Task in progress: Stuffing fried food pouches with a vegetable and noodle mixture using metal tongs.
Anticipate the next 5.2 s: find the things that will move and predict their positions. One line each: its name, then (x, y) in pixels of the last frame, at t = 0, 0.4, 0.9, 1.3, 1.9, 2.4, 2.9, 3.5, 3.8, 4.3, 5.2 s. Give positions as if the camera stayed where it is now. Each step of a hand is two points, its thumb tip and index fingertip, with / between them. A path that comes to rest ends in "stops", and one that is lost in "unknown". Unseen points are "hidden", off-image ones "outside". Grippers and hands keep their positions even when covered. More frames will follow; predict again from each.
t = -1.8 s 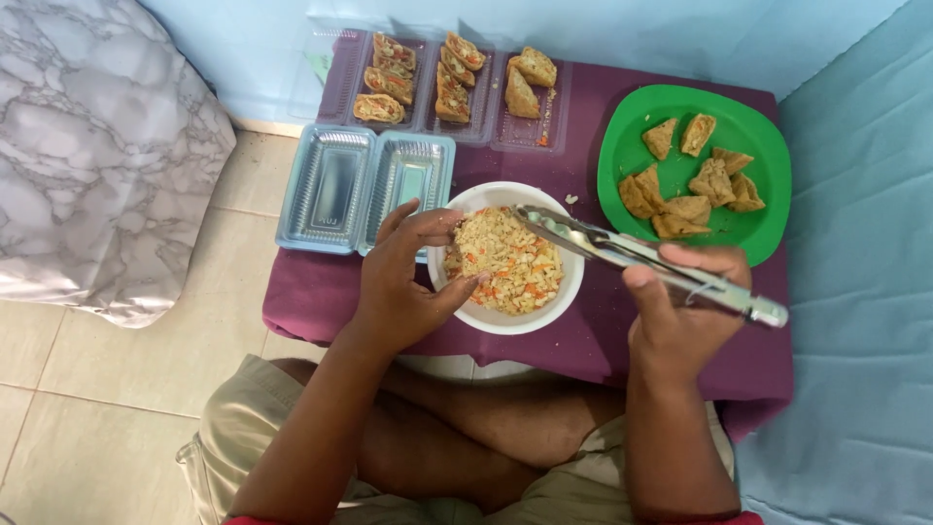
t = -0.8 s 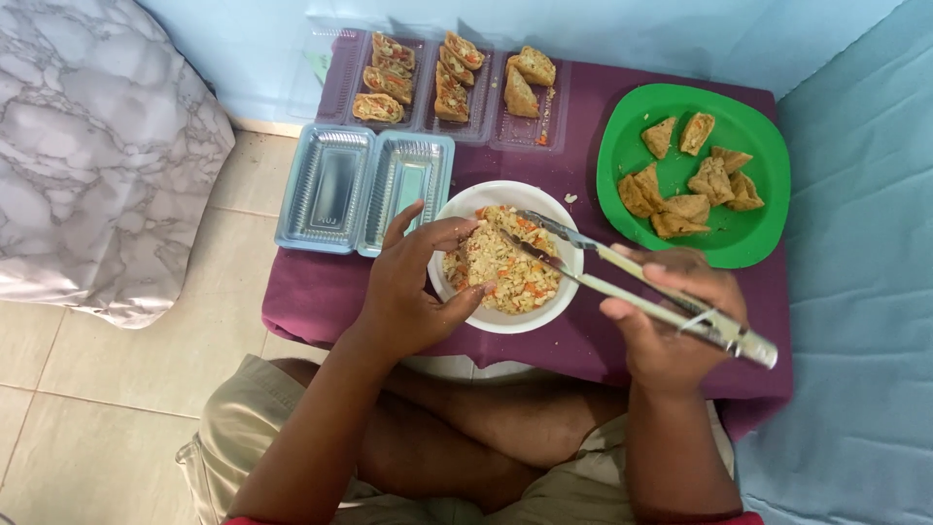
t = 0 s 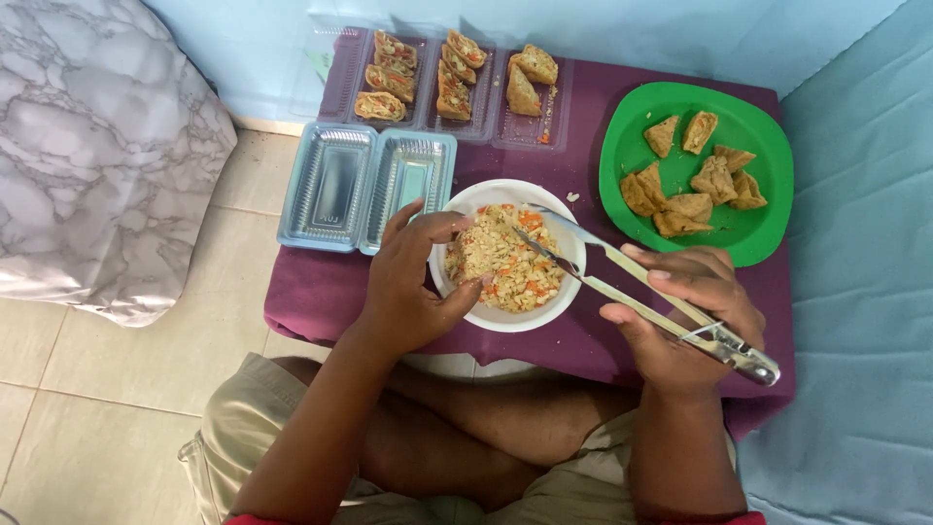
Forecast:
metal tongs: (644, 295) (584, 282) (623, 289) (599, 294) (610, 305) (609, 316) (541, 337) (605, 298) (586, 304) (589, 301) (619, 304)
fried food pouch: (480, 251) (475, 245) (476, 250) (473, 243) (477, 252) (479, 249) (467, 251) (460, 238) (461, 236) (461, 236) (477, 254)
left hand: (481, 274)/(465, 222) (479, 272)/(461, 224) (488, 274)/(464, 222) (478, 268)/(453, 215) (486, 274)/(449, 232) (487, 272)/(451, 228) (475, 264)/(446, 228) (467, 261)/(440, 216) (466, 259)/(439, 215) (467, 260)/(440, 215) (478, 283)/(452, 237)
right hand: (594, 309)/(649, 286) (544, 296)/(577, 265) (581, 309)/(619, 280) (558, 306)/(582, 288) (571, 312)/(622, 299) (576, 335)/(611, 317) (529, 350)/(526, 350) (570, 317)/(596, 288) (548, 320)/(571, 299) (555, 310)/(576, 295) (577, 328)/(632, 295)

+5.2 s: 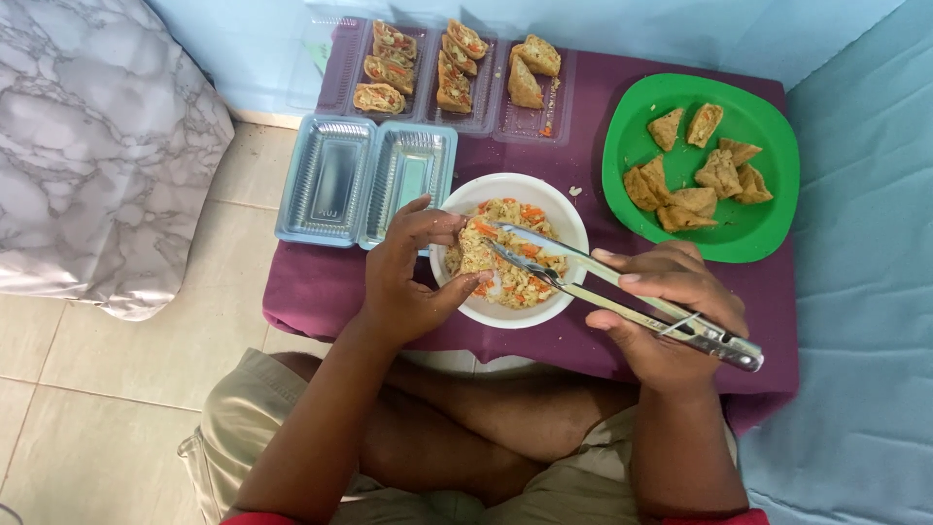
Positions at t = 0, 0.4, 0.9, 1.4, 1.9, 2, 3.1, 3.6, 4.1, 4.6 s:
metal tongs: (620, 296) (621, 306) (553, 334) (559, 333) (587, 301) (578, 299) (564, 312) (642, 295) (613, 293) (578, 315)
fried food pouch: (477, 246) (477, 245) (473, 243) (473, 241) (460, 225) (459, 223) (462, 224) (472, 233) (479, 242) (474, 234)
left hand: (478, 275)/(451, 229) (479, 276)/(450, 226) (480, 263)/(453, 225) (480, 261)/(452, 222) (475, 248)/(436, 209) (475, 246)/(434, 204) (475, 248)/(437, 203) (479, 260)/(445, 211) (484, 261)/(450, 222) (483, 257)/(442, 210)
right hand: (578, 321)/(633, 287) (579, 317)/(630, 301) (538, 344)/(541, 346) (545, 352)/(547, 346) (555, 326)/(575, 290) (547, 325)/(563, 292) (531, 314)/(545, 301) (598, 300)/(639, 282) (580, 310)/(620, 291) (559, 336)/(579, 330)

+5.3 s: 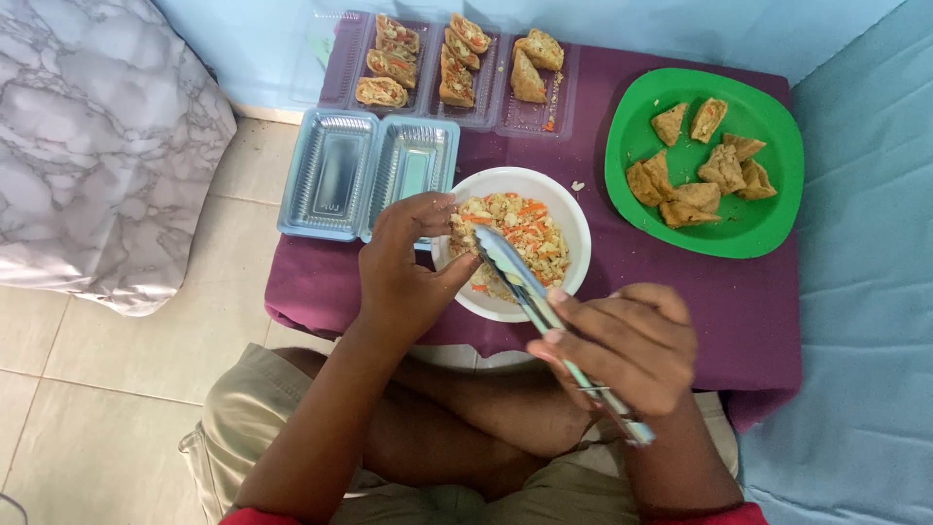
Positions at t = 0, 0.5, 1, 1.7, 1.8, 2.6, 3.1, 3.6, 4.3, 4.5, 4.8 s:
metal tongs: (555, 328) (632, 326) (596, 306) (652, 269) (642, 282) (630, 295) (550, 311) (557, 307) (623, 292) (617, 286) (639, 285)
fried food pouch: (469, 229) (473, 237) (480, 238) (474, 232) (474, 231) (464, 214) (457, 210) (454, 209) (479, 236) stops
left hand: (472, 247)/(445, 201) (484, 257)/(451, 205) (483, 267)/(461, 215) (482, 248)/(448, 211) (481, 251)/(444, 209) (473, 241)/(430, 199) (470, 234)/(428, 190) (470, 233)/(423, 189) (495, 255)/(450, 208) stops
right hand: (551, 348)/(547, 340) (588, 344)/(640, 318) (550, 329)/(603, 293) (660, 280)/(691, 265) (604, 306)/(651, 286) (589, 307)/(613, 280) (528, 324)/(534, 303) (535, 319)/(539, 308) (606, 304)/(637, 298) (591, 303)/(631, 284) (598, 304)/(649, 280)

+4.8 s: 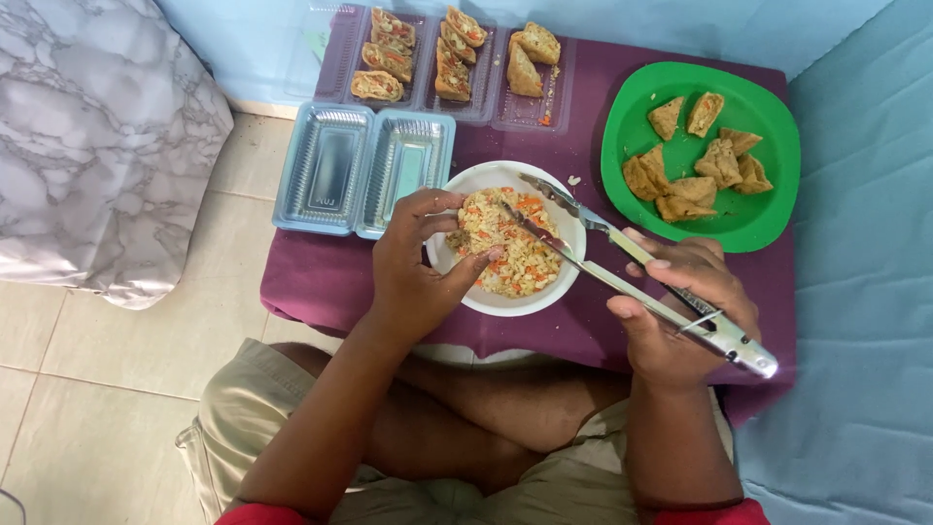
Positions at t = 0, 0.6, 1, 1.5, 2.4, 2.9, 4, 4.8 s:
metal tongs: (639, 277) (576, 296) (542, 303) (550, 315) (539, 311) (619, 295) (546, 312) (553, 327)
fried food pouch: (478, 225) (474, 224) (465, 224) (461, 218) (452, 206) (455, 209) (460, 227) (463, 224)
left hand: (492, 246)/(450, 200) (492, 246)/(447, 199) (480, 243)/(439, 196) (465, 240)/(430, 191) (473, 230)/(410, 185) (475, 233)/(417, 190) (477, 247)/(434, 200) (471, 242)/(435, 200)
right hand: (598, 296)/(649, 273) (557, 306)/(569, 295) (538, 321)/(531, 317) (555, 338)/(537, 334) (523, 315)/(522, 305) (583, 302)/(602, 293) (541, 329)/(538, 324) (547, 352)/(539, 343)

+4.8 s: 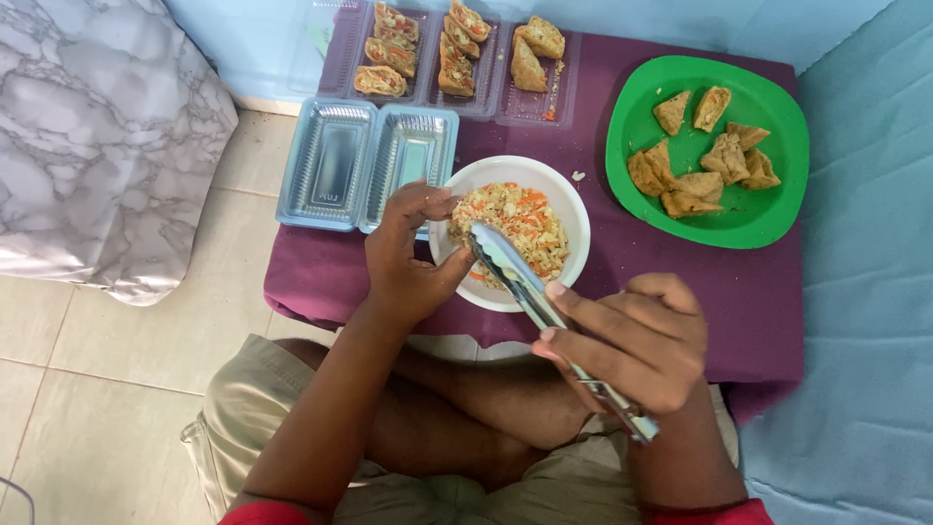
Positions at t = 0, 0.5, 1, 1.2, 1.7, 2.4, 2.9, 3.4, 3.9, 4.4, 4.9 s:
metal tongs: (557, 324) (574, 319) (626, 312) (633, 302) (578, 281) (623, 278) (612, 272) (628, 273) (622, 256) (607, 237) (661, 234)
right hand: (551, 349)/(542, 340) (565, 339)/(559, 334) (589, 326)/(610, 295) (588, 308)/(626, 284) (549, 301)/(565, 268) (589, 277)/(607, 270) (590, 286)/(619, 276) (599, 294)/(638, 270) (639, 255)/(654, 260) (620, 227)/(631, 235) (665, 225)/(685, 229)

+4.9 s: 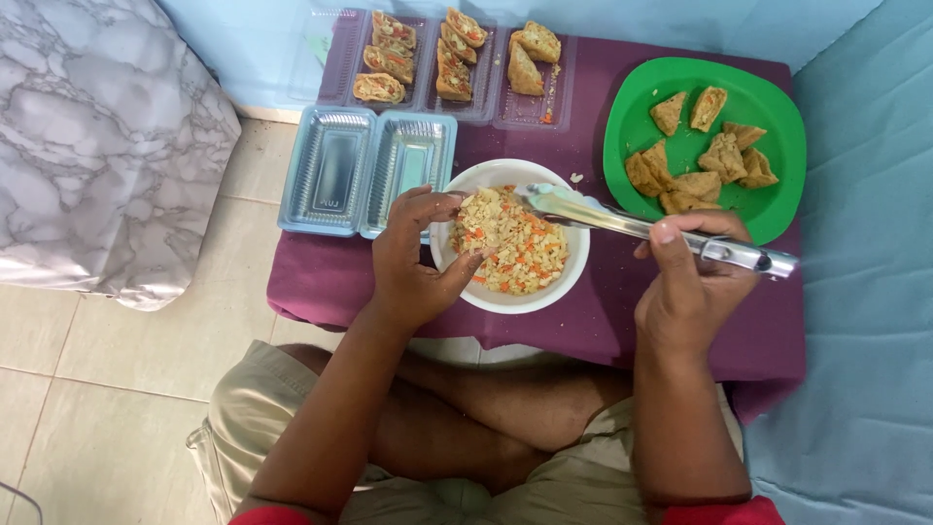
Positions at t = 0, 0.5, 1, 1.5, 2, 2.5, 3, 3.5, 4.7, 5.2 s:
metal tongs: (656, 232) (646, 230) (587, 208) (524, 165) (503, 181) (645, 213) (635, 223) (638, 217) (687, 234) (682, 229)
fried food pouch: (475, 225) (469, 215) (462, 188) (435, 167) (435, 184) (464, 222) (483, 240) (492, 219) (503, 219) (503, 218)
left hand: (478, 245)/(451, 206) (478, 239)/(449, 197) (472, 207)/(436, 163) (445, 190)/(413, 142) (442, 208)/(414, 166) (466, 249)/(443, 199) (466, 262)/(463, 198) (469, 243)/(480, 193) (504, 225)/(504, 215) (476, 219)/(505, 197)
right hand: (660, 223)/(680, 227) (652, 225)/(697, 192) (561, 217)/(611, 165) (505, 186)/(522, 137) (487, 210)/(491, 167) (617, 237)/(650, 181) (618, 259)/(638, 197) (610, 248)/(640, 195) (657, 232)/(717, 219) (647, 236)/(711, 216)

